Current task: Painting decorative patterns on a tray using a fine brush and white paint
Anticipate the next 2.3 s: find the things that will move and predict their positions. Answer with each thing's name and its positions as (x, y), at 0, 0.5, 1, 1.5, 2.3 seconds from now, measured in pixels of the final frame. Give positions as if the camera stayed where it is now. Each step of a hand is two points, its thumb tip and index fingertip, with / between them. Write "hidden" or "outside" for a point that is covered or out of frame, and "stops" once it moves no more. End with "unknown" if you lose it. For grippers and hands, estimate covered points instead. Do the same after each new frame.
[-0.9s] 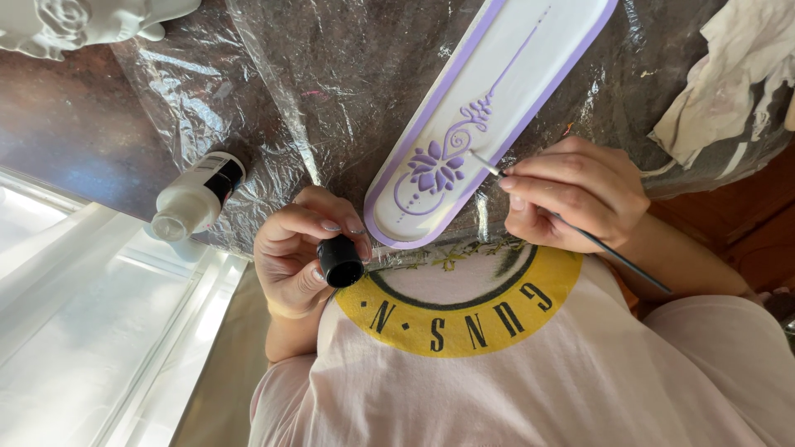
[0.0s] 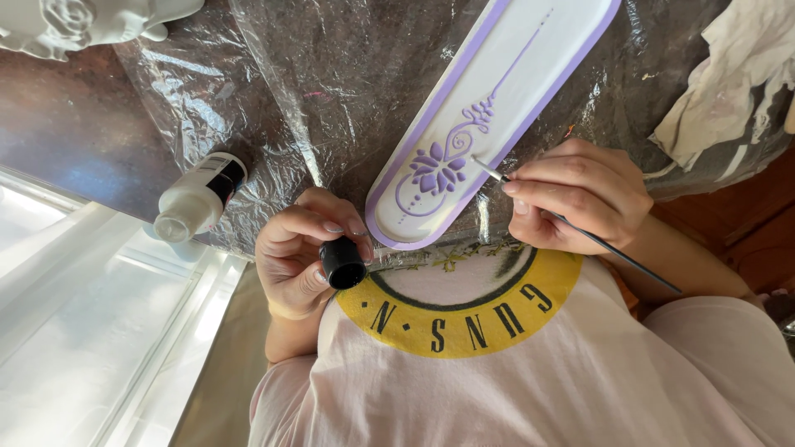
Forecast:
fine black-handled paintbrush: (575, 226) (576, 228) (585, 214) (585, 202) (602, 207)
right hand: (522, 190)/(511, 189) (522, 189)/(510, 190) (524, 180)/(514, 179) (529, 166)/(516, 156) (542, 170)/(531, 161)

